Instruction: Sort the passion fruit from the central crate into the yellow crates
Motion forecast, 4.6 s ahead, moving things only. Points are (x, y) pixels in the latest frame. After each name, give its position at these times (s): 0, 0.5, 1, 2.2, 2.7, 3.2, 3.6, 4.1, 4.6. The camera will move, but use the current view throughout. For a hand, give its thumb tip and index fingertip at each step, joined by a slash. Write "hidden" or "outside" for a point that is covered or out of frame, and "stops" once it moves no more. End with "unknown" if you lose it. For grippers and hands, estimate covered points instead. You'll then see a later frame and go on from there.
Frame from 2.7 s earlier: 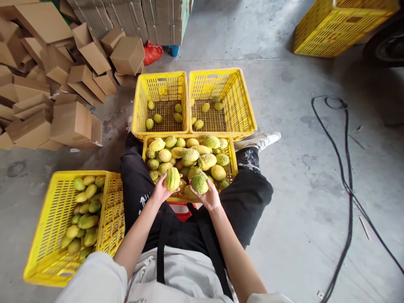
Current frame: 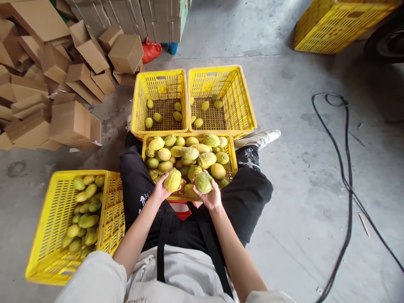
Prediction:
yellow wrinkled passion fruit: (172, 180) (169, 177) (164, 175) (169, 180) stops
left hand: (168, 173)/(174, 168) (163, 171)/(172, 167) (157, 169)/(167, 165) (164, 170)/(174, 172) stops
right hand: (211, 179)/(206, 169) (213, 177)/(205, 170) (220, 178)/(209, 169) (204, 179)/(198, 176) (210, 178)/(202, 170) (205, 180)/(199, 173) (208, 178)/(200, 172) (216, 175)/(205, 171) (209, 177)/(203, 170)

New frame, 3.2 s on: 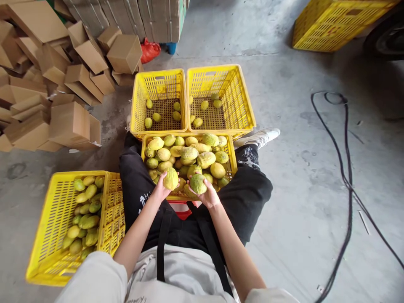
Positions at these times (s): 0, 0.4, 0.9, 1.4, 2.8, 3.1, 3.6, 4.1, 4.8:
green wrinkled passion fruit: (198, 183) (199, 182) (207, 180) (200, 181) (199, 180) (201, 184) (199, 181) (203, 180) (200, 178)
right hand: (204, 180)/(198, 173) (207, 178)/(200, 171) (215, 174)/(204, 171) (208, 177)/(202, 170) (207, 179)/(200, 170) (208, 180)/(202, 173) (209, 178)/(202, 170) stops

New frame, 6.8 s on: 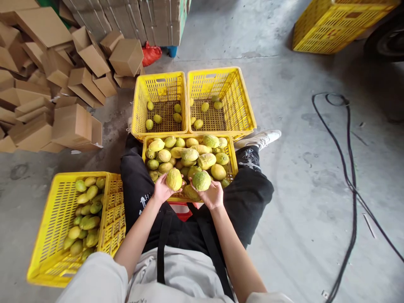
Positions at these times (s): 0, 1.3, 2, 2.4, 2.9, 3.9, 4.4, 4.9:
right hand: (211, 179)/(205, 170) (210, 178)/(200, 172) (204, 178)/(200, 173) (210, 178)/(202, 170) (207, 179)/(200, 172) stops

